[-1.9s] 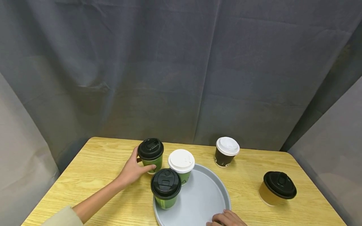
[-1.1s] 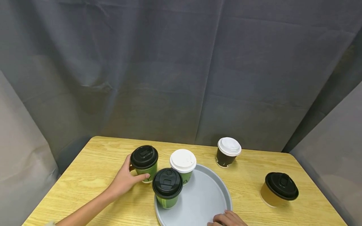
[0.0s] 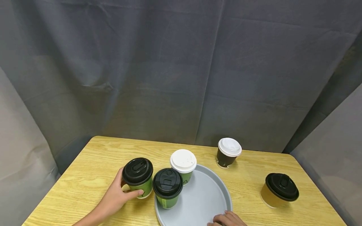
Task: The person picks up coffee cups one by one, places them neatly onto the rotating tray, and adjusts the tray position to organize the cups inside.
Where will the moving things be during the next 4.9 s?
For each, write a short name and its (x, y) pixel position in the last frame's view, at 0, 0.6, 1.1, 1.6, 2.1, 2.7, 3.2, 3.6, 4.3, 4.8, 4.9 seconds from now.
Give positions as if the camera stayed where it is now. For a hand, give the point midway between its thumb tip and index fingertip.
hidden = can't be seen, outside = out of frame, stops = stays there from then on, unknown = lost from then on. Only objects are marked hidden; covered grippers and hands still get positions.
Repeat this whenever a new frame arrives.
green paper coffee cup with black lid: (139, 178) (136, 187) (137, 196) (136, 201) (138, 203) (147, 206) (157, 209) (166, 209) (176, 210) (180, 211) (181, 211)
left hand: (145, 175) (143, 184) (143, 192) (141, 198) (143, 200) (149, 203) (157, 206) (166, 207) (176, 208) (178, 208) (179, 208)

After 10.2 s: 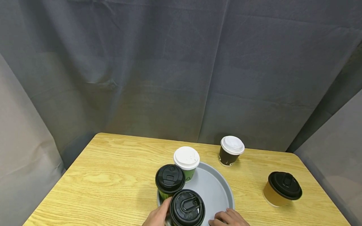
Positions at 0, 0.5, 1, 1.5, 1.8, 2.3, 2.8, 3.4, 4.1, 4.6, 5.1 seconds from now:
left hand: (184, 208) (180, 209) (178, 208) (171, 206) (171, 206) (176, 205) (192, 211) (201, 217) stops

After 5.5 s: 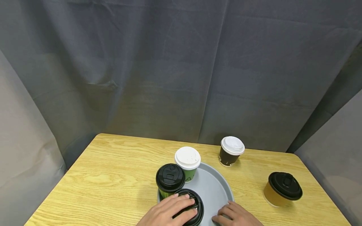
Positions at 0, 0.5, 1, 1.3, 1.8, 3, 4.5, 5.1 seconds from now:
green paper coffee cup with black lid: (187, 208) (187, 208) (187, 208) (186, 208) (185, 208) (182, 206) (177, 202) (176, 199)
right hand: (217, 225) (224, 218) (227, 212) (226, 212) (225, 212) (224, 218) (221, 222) (219, 223)

